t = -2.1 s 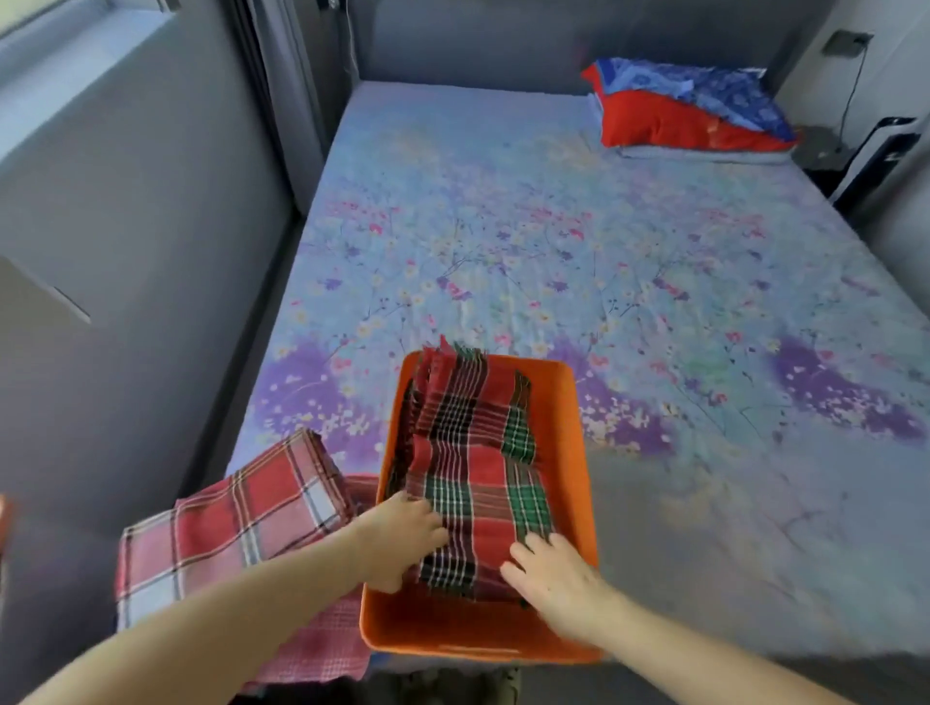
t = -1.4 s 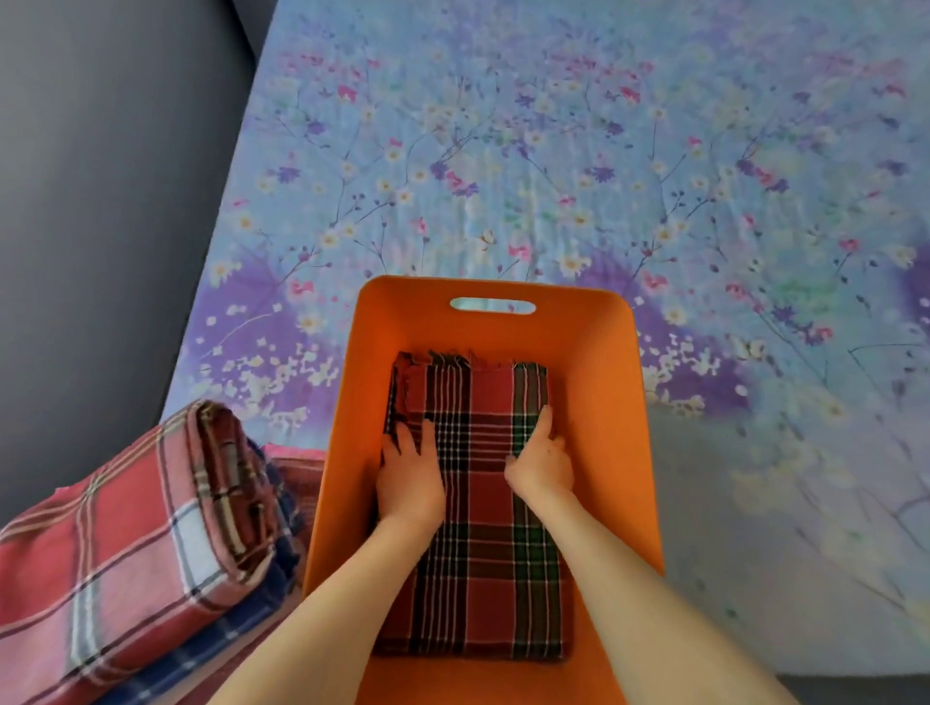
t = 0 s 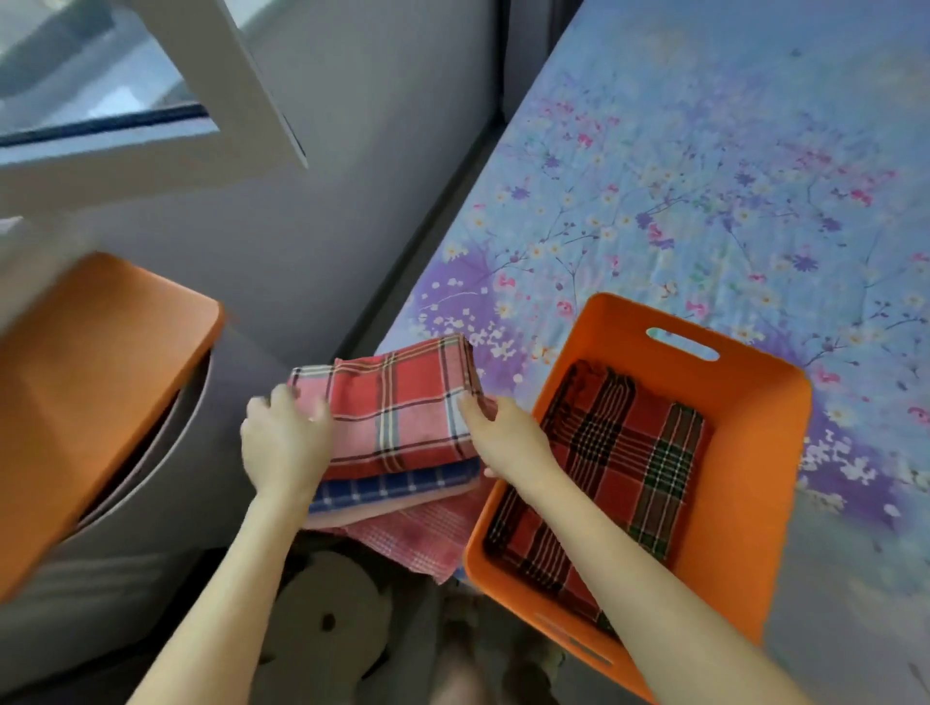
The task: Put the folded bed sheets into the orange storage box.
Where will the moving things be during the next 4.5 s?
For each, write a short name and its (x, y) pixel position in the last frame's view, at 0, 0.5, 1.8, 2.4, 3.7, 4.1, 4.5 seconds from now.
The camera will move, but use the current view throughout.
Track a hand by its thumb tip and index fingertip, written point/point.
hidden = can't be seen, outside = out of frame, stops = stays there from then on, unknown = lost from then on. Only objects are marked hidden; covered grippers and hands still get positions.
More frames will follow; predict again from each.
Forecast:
red, pink and pale blue plaid sheet: (389, 407) (388, 409) (622, 436) (629, 420) stops
blue sheet with white grid: (395, 486) (395, 486) (395, 486) (395, 486) (368, 412) (621, 412) (605, 531)
left hand: (316, 396)/(297, 393) (309, 405)/(310, 423) (586, 400)/(599, 361) (628, 354)/(637, 344) (296, 393)/(293, 408) (522, 385)/(503, 371) (541, 501)/(535, 478)
right hand: (456, 389)/(479, 406) (433, 406)/(451, 415) (648, 434)/(670, 402) (671, 404)/(680, 404) (445, 423)/(448, 407) (700, 487)/(720, 454) (669, 595)/(669, 568)

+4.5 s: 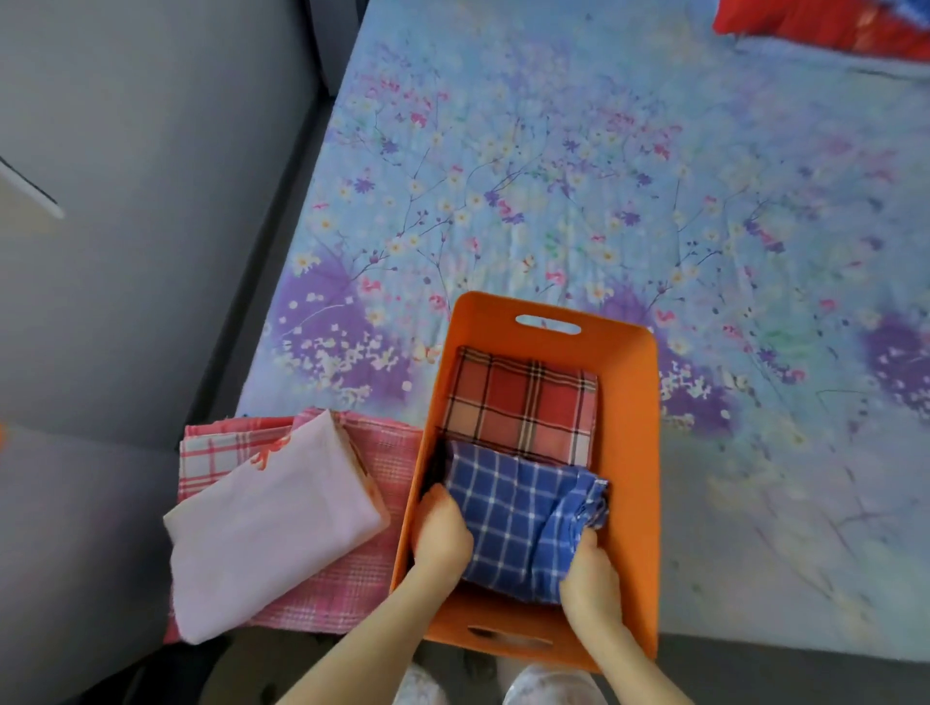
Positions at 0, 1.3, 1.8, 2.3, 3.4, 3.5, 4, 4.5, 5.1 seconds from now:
pale pink sheet with red motif: (276, 523) (283, 515) (244, 466) (537, 510) (511, 552) stops
pink fine-checked sheet: (356, 560) (356, 560) (356, 560) (356, 560) (356, 560) (356, 560) (346, 517) (319, 529) (438, 355)
left hand: (456, 514)/(445, 491) (195, 543)/(193, 585) (145, 492)/(174, 492) (472, 499)/(437, 451) (442, 432)/(449, 412) (357, 405)/(361, 394) (167, 467)/(177, 457) (200, 566)/(205, 555) (310, 398)/(368, 425)
right hand: (584, 559)/(580, 532) (352, 478)/(380, 469) (314, 458)/(337, 418) (599, 533)/(617, 530) (492, 428)/(488, 413) (418, 400)/(415, 374) (359, 463)/(380, 445) (332, 471)/(352, 454) (522, 329)/(514, 317)

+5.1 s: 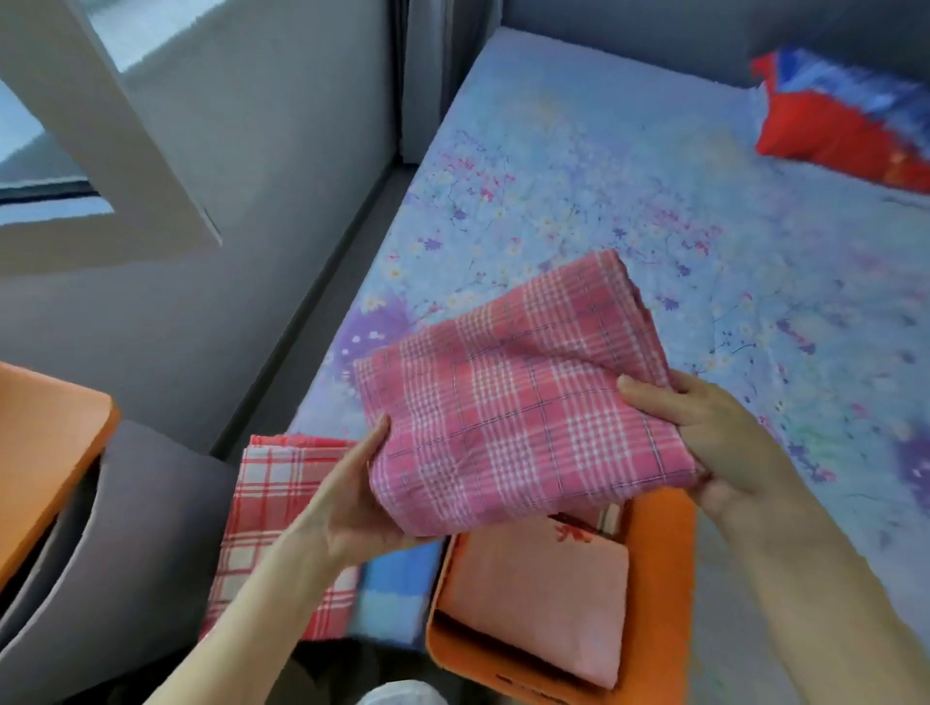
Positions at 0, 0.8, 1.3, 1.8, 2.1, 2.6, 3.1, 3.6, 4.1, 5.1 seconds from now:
pink fine-checked sheet: (523, 400) (581, 462) (576, 467) (583, 455) stops
red and white plaid sheet: (276, 523) (276, 523) (276, 523) (276, 523) (276, 523) (301, 532) (267, 524) (572, 549) (564, 590) (539, 600)
left hand: (404, 421)/(444, 452) (515, 444)/(514, 411) (537, 483)/(542, 423) (542, 432)/(552, 404) (327, 446)/(331, 434) (268, 593)/(267, 610) (226, 556)/(222, 557) (522, 498)/(514, 478) (506, 545)/(535, 496) (466, 453)/(476, 430)
right hand: (607, 387)/(598, 376) (637, 500)/(628, 489) (615, 490)/(610, 434) (603, 470)/(603, 436) (427, 423)/(417, 415) (330, 449)/(374, 430) (319, 483)/(324, 479) (627, 595)/(633, 597) (629, 609)/(624, 535) (535, 448)/(537, 432)

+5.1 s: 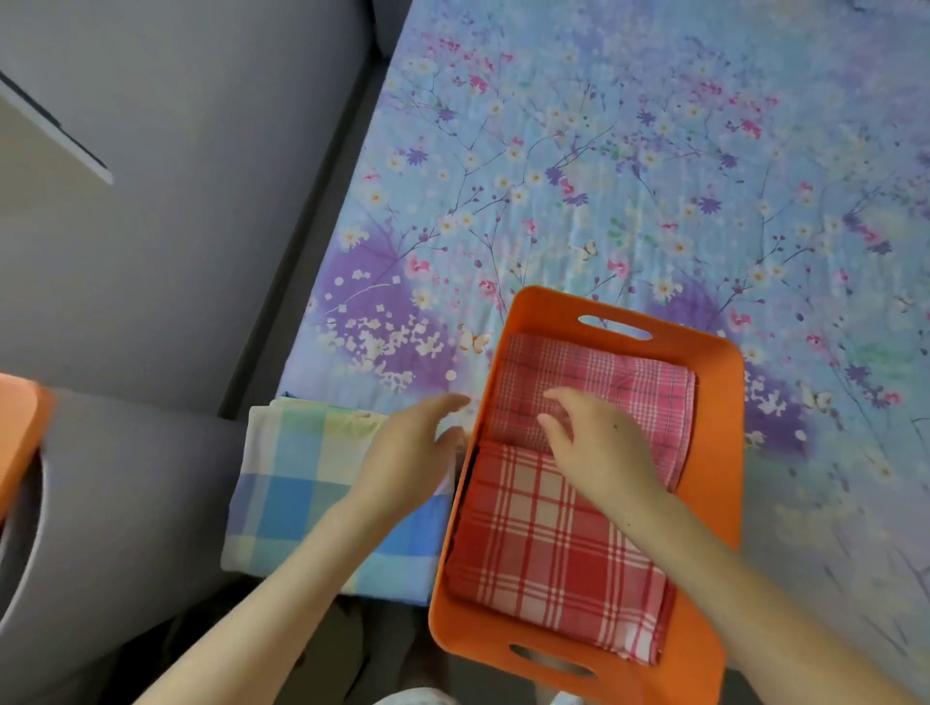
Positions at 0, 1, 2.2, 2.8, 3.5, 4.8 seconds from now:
pastel blue, green and yellow checked sheet: (323, 497) (327, 509) (651, 552) (590, 509) (406, 444) (406, 444)
orange storage box: (593, 494) (593, 494) (593, 494) (593, 494) (587, 505) (407, 471)
orange box lid: (17, 429) (17, 429) hidden hidden hidden outside
left hand: (454, 421)/(466, 392) (266, 536)/(257, 543) (612, 380)/(555, 339) (538, 414)/(510, 365) (471, 420)/(456, 432) outside
right hand: (537, 412)/(540, 388) (390, 481)/(407, 459) (693, 604)/(710, 581) (671, 595)/(660, 537) (717, 476)/(726, 497) (230, 502)/(254, 492)

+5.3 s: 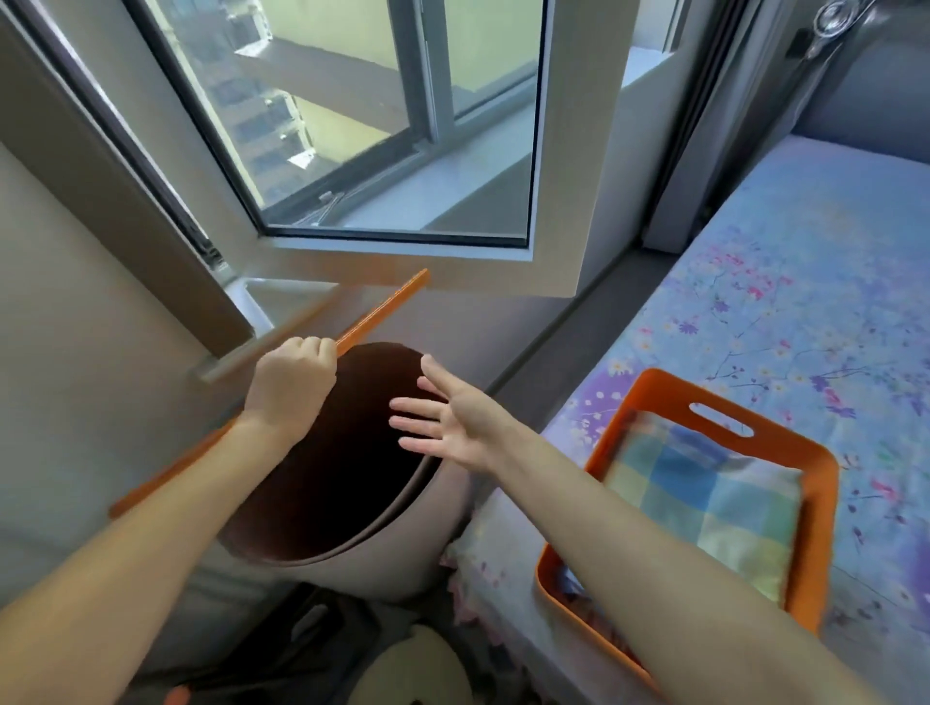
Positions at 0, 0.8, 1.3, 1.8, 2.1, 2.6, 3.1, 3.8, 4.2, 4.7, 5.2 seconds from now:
orange box lid: (269, 395) (537, 490) (723, 562) (703, 523) (733, 537) (684, 522) (675, 516) (685, 520) (682, 523) (678, 522) (690, 517)
left hand: (290, 382)/(309, 375) (466, 406)/(436, 380) (652, 460)/(622, 451) (628, 453)/(595, 453) (664, 456)/(631, 433) (610, 457)/(577, 457) (601, 460)/(572, 460) (615, 460)/(584, 462) (610, 462)/(579, 465) (603, 459)/(564, 467) (606, 476)/(581, 474)
right hand: (418, 360)/(413, 383) (723, 391)/(714, 394) (857, 563)/(912, 566) (834, 562)/(872, 535) (861, 593)/(885, 564) (797, 542)/(821, 509) (787, 527)/(816, 498) (800, 547)/(811, 513) (807, 557)/(849, 547) (787, 675)/(786, 697) (768, 668)/(785, 685)

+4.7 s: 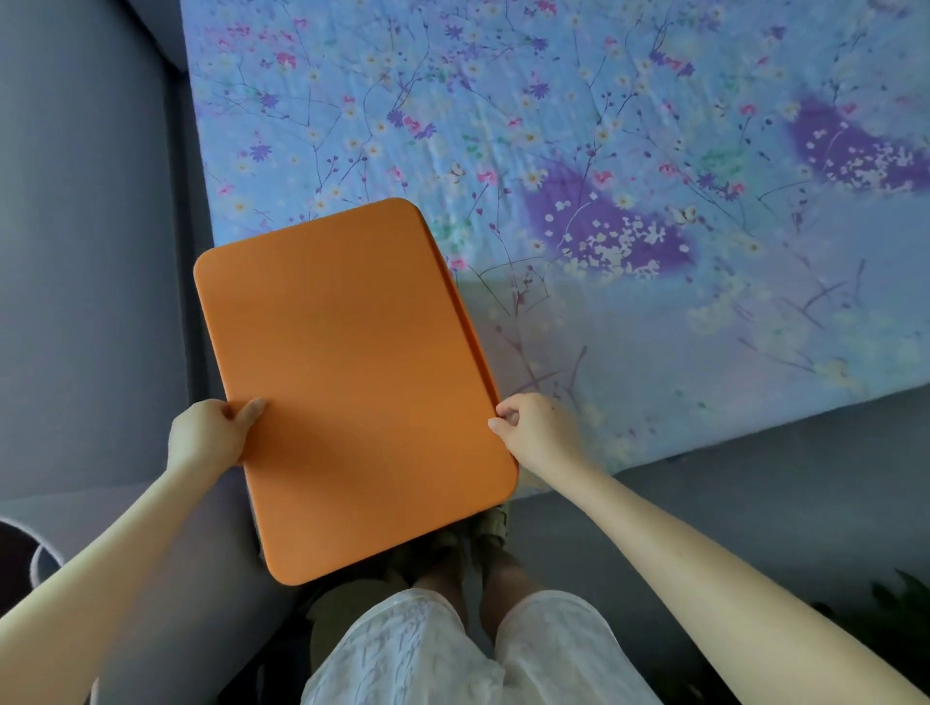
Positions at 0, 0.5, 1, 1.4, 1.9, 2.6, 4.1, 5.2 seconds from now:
orange box lid: (356, 385) (358, 374) (348, 370) (350, 367) (341, 363) (400, 364) (354, 365) (365, 382)
left hand: (259, 394)/(237, 437) (268, 413)/(251, 431) (258, 412)/(236, 424) (263, 423)/(238, 436) (252, 441)/(220, 441) (291, 440)/(256, 447) (261, 408)/(236, 413) (268, 404)/(253, 414)
right hand: (492, 416)/(501, 429) (481, 423)/(498, 419) (482, 424)/(499, 412) (496, 426)/(511, 419) (491, 443)/(508, 432) (517, 467)/(514, 430) (480, 428)/(489, 410) (485, 423)/(483, 407)

